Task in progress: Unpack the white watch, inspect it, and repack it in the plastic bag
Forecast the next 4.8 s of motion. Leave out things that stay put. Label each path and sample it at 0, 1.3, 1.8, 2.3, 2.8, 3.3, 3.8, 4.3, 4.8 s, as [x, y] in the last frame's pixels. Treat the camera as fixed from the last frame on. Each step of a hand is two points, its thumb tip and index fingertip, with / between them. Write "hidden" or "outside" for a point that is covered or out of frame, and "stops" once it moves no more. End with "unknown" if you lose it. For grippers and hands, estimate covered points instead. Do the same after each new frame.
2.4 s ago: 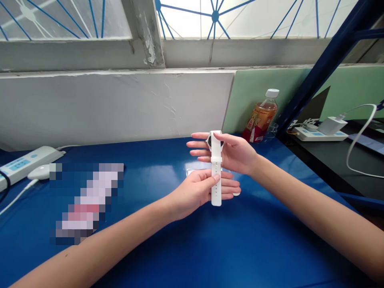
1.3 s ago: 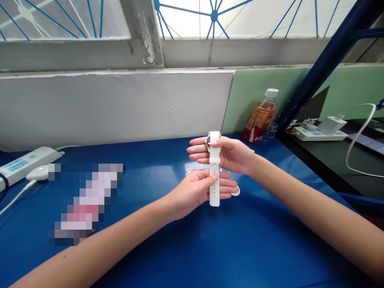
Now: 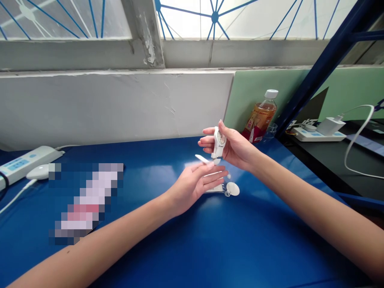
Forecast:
white wristwatch: [217, 150] [210, 160] [212, 161] [210, 160] [210, 160] [206, 153] [216, 167] [232, 170] [229, 171]
left hand: [214, 162]/[222, 164] [227, 172]/[229, 177] [225, 171]/[229, 180] [221, 167]/[224, 176] [220, 165]/[226, 177] [215, 160]/[220, 168] [207, 170]/[212, 160] [221, 192]/[218, 162] [215, 186]/[217, 169]
right hand: [218, 119]/[205, 133] [212, 129]/[191, 147] [216, 123]/[191, 148] [215, 123]/[190, 147] [214, 125]/[190, 147] [209, 128]/[197, 140] [226, 161]/[217, 164] [241, 163]/[235, 164] [238, 166]/[234, 168]

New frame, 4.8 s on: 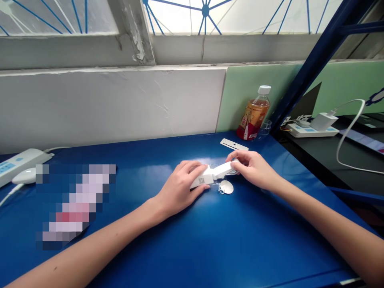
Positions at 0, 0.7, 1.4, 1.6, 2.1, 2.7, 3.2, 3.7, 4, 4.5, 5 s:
white wristwatch: [223, 170] [217, 172] [212, 173] [210, 173] [208, 174] stops
right hand: [231, 164]/[228, 167] [227, 177]/[219, 175] [227, 174]/[220, 173] [227, 174]/[217, 171] [224, 177]/[214, 167] [225, 174]/[214, 166] [224, 173]/[216, 164] [220, 185]/[208, 173] [221, 186]/[206, 173] [218, 185]/[205, 175] [222, 176]/[213, 169]

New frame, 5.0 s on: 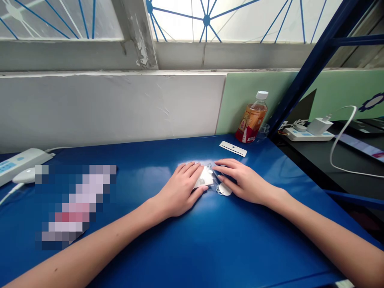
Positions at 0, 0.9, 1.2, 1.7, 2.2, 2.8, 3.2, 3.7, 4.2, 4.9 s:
white wristwatch: [206, 174] [210, 173] [214, 170] [214, 170] [214, 169] [217, 172] [213, 171] [211, 175] stops
clear plastic bag with round tag: [205, 176] [208, 177] [211, 174] [212, 174] [211, 172] [215, 177] [213, 180] stops
left hand: [207, 188]/[205, 169] [206, 188]/[210, 171] [203, 186]/[209, 171] [202, 184]/[210, 181] [202, 181]/[211, 176] [209, 194]/[204, 156] [209, 201]/[206, 156] [210, 197]/[206, 166] [202, 181]/[202, 174] [209, 193]/[205, 163]
right hand: [221, 178]/[212, 171] [228, 169]/[224, 170] [231, 162]/[231, 167] [230, 164]/[228, 165] [228, 166]/[223, 163] [228, 159]/[225, 165] [223, 163]/[218, 166] [220, 204]/[211, 163] unknown

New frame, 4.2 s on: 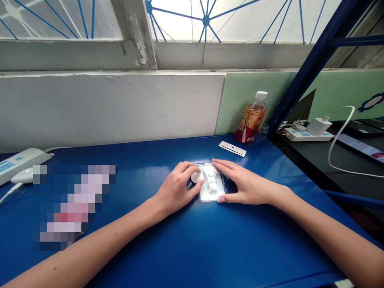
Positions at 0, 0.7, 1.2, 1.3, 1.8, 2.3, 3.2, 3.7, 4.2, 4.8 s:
left hand: [201, 181]/[202, 174] [208, 193]/[204, 163] [201, 188]/[207, 164] [196, 182]/[207, 165] [204, 189]/[209, 170] [205, 187]/[204, 168] [202, 180]/[200, 164] [208, 189]/[206, 164] [208, 187]/[206, 167] [206, 187]/[206, 170]

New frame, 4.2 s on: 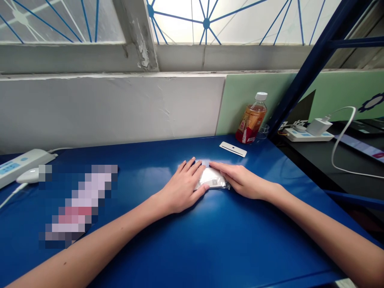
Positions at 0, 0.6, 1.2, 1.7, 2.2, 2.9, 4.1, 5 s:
white wristwatch: [209, 175] [211, 175] [214, 175] [217, 174] [220, 176] [223, 172] [246, 160] [240, 161]
right hand: [224, 176]/[209, 165] [226, 174]/[209, 170] [223, 186]/[212, 173] [221, 181]/[215, 175] [223, 185]/[216, 173] [228, 175]/[218, 170] [243, 142]/[243, 149] [237, 146]/[223, 142]

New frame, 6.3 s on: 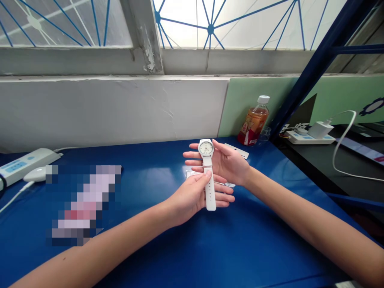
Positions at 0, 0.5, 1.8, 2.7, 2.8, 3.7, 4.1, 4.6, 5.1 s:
white wristwatch: [208, 162] [209, 160] [210, 158] stops
left hand: [213, 170]/[226, 183] [213, 169]/[229, 187] [215, 168]/[227, 182] [219, 172]/[227, 180] [220, 172]/[227, 181] [218, 172]/[228, 184] [218, 172]/[225, 183] [214, 168]/[226, 181] [212, 166]/[219, 164]
right hand: [211, 141]/[191, 146] [214, 137]/[193, 141] [215, 141]/[196, 144] [208, 147]/[199, 144] [208, 147]/[198, 143] [208, 146]/[199, 143] [212, 141]/[198, 144] [218, 136]/[202, 140] [215, 140]/[212, 146]

